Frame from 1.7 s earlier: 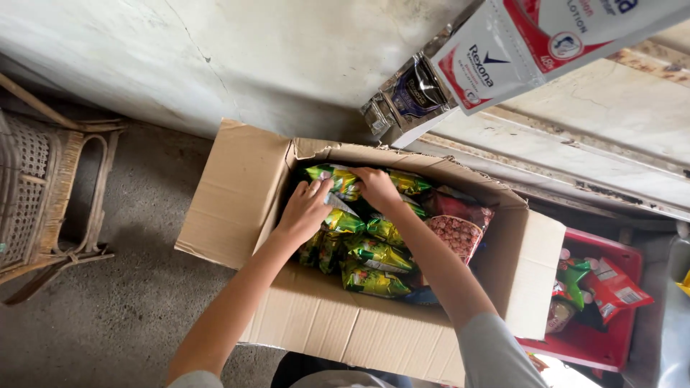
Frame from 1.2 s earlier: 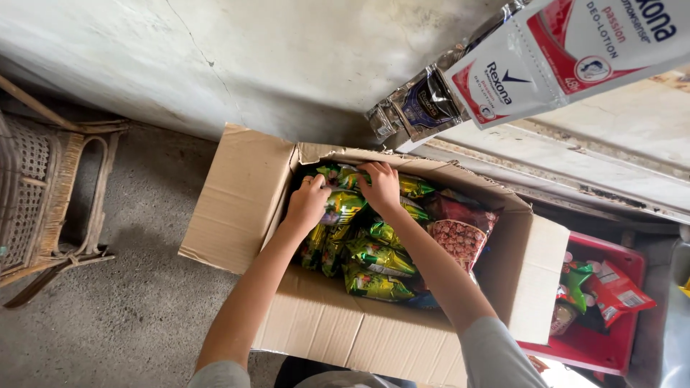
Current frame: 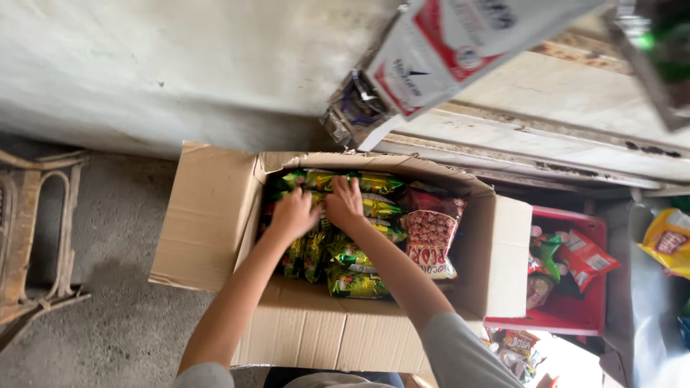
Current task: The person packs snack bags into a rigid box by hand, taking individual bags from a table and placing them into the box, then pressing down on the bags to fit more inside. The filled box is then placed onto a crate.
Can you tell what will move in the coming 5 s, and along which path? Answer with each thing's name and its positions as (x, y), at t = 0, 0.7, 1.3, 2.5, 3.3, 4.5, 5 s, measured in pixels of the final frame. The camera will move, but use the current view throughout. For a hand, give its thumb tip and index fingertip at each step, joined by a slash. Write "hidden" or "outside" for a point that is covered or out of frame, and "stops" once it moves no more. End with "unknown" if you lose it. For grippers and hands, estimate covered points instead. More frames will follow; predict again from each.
small empty cardboard box: hidden outside outside outside (331, 343) outside outside
green Snacku snack bag: (315, 203) (304, 223) stops
left hand: (315, 207)/(305, 196) (392, 257)/(415, 233) (456, 345)/(467, 331) outside outside outside outside
right hand: (328, 208)/(332, 205) (455, 381)/(469, 378) outside outside outside outside outside/(282, 387)

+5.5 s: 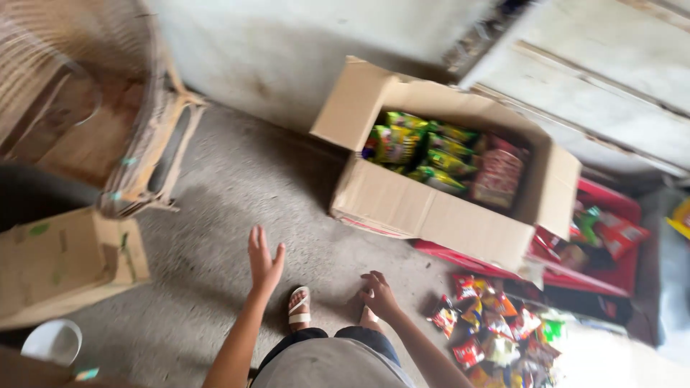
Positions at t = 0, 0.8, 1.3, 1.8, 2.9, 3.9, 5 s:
green Snacku snack bag: (405, 121) (405, 121) (405, 121) (417, 113) (404, 114) (419, 116) (418, 113)
green Snacku snack bag: (397, 143) (397, 143) (406, 126) (414, 129) (389, 139) (420, 140) (411, 130)
left hand: (285, 244)/(257, 225) (402, 162)/(404, 154) (420, 131)/(425, 114) (414, 146)/(423, 129) (406, 141)/(400, 138) (411, 133)/(401, 113) (402, 113)/(388, 111)
right hand: (363, 295)/(364, 274) (492, 192)/(504, 184) (478, 162)/(476, 155) (434, 120)/(435, 104) (411, 111)/(411, 105) (432, 126)/(427, 105) (461, 150)/(460, 119)

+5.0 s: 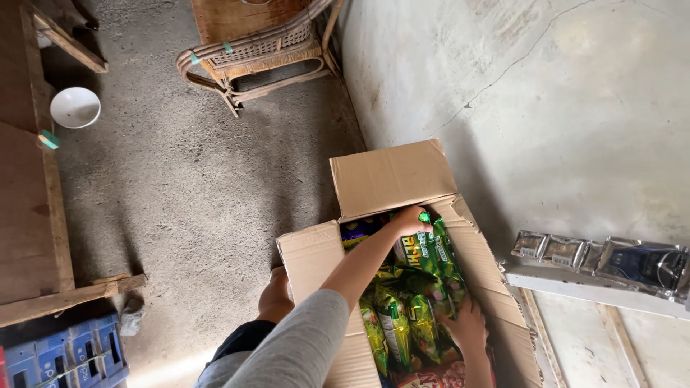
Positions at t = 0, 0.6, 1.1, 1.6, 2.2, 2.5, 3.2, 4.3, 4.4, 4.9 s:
green Snacku snack bag: (442, 246) (461, 229) stops
green Snacku snack bag: (414, 248) (431, 242) (444, 232) (462, 223) stops
green Snacku snack bag: (453, 291) (469, 289) (494, 287) (488, 277) (494, 279) (499, 274) (504, 273) (510, 264) (534, 274) (534, 274)
green Snacku snack bag: (451, 300) (451, 300) (451, 300) (451, 300) (450, 284) (455, 283) (474, 295) (479, 283) (486, 281) (502, 285)
green Snacku snack bag: (424, 325) (424, 325) (424, 325) (424, 325) (424, 325) (424, 325) (424, 325) (424, 325) (424, 325) (431, 287)
left hand: (432, 230)/(427, 216) (436, 247)/(410, 216) (435, 227)/(387, 200) (449, 255)/(452, 244) (395, 323)/(446, 295) (398, 326)/(448, 298) (453, 294)/(476, 269) (451, 291)/(451, 254) (446, 299)/(444, 257) (412, 289)/(420, 286)
right hand: (437, 314)/(469, 293) (443, 306)/(466, 292) (488, 306)/(495, 293) (470, 313)/(488, 298) (462, 318)/(470, 310) (471, 310)/(477, 305) (496, 309)/(503, 300) (486, 284)/(489, 269) (485, 293)/(491, 281) (456, 311)/(466, 304)

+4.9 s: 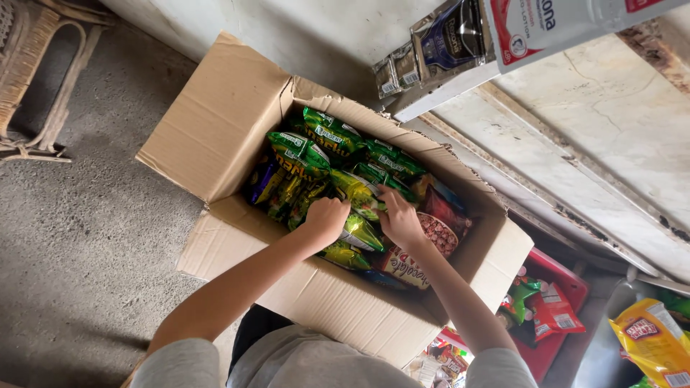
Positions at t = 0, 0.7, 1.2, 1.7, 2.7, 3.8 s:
green Snacku snack bag: (361, 232) (353, 230) (349, 229) (366, 235) (347, 214) (330, 232)
left hand: (333, 218)/(339, 209) (364, 237)/(373, 226) (329, 212)/(350, 204) (357, 236)/(386, 230) (333, 232)/(328, 236) (350, 252)/(350, 241)
right hand: (378, 209)/(381, 197) (376, 203)/(377, 173) (388, 256)/(382, 241) (397, 248)/(403, 255) (359, 237)/(349, 228) (372, 239)/(370, 232)

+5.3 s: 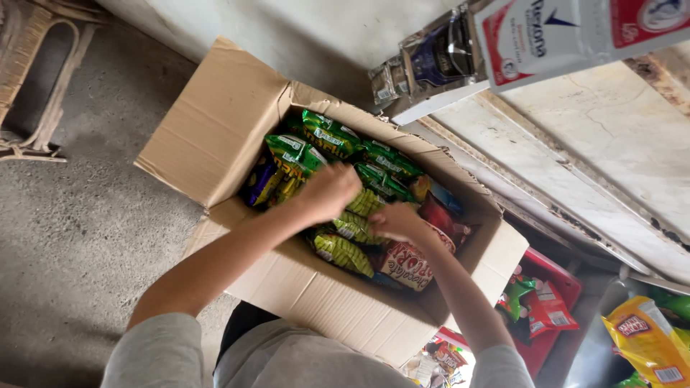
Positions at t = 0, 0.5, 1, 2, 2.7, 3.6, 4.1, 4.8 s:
red chocolate popcorn bag: (415, 259) (415, 259) (415, 259) (267, 160) (283, 125) (279, 152) stops
green Snacku snack bag: (294, 155) (299, 142) (307, 146) hidden (307, 163) (315, 168) (325, 146) (356, 218)
left hand: (343, 196)/(349, 184) (324, 175)/(339, 160) (334, 169)/(341, 155) (294, 180)/(276, 127) (288, 145)/(287, 119) (282, 185)/(282, 171) (325, 184)/(324, 171) (391, 280)/(400, 226)
right hand: (370, 236)/(368, 226) (355, 150)/(354, 139) (379, 173)/(380, 151) (310, 157)/(320, 127) (315, 177)/(315, 140) (346, 169)/(351, 151) (409, 341)/(418, 327) outside

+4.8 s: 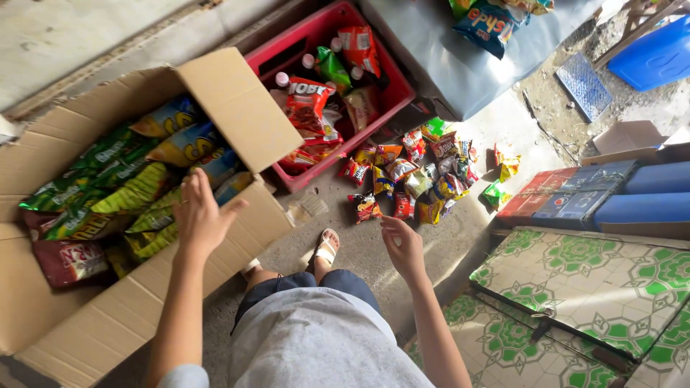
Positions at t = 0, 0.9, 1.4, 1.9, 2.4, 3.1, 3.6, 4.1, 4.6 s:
yellow and blue sweet corn bag: hidden hidden hidden hidden outside outside (392, 93) (394, 143) (301, 191)
left hand: (239, 198)/(185, 168) (275, 230)/(245, 183) (323, 198)/(326, 154) (339, 194)/(336, 147) (342, 183)/(345, 137) (355, 160)/(355, 123) (375, 120)/(362, 96) (374, 149)/(355, 133) (261, 209)/(250, 178)
right hand: (384, 232)/(384, 219) (375, 247)/(373, 234) (362, 237)/(365, 226) (389, 204)/(388, 191) (501, 35)/(500, 27) outside (374, 172)/(396, 129) (391, 174)/(407, 147) (345, 194)/(351, 176)

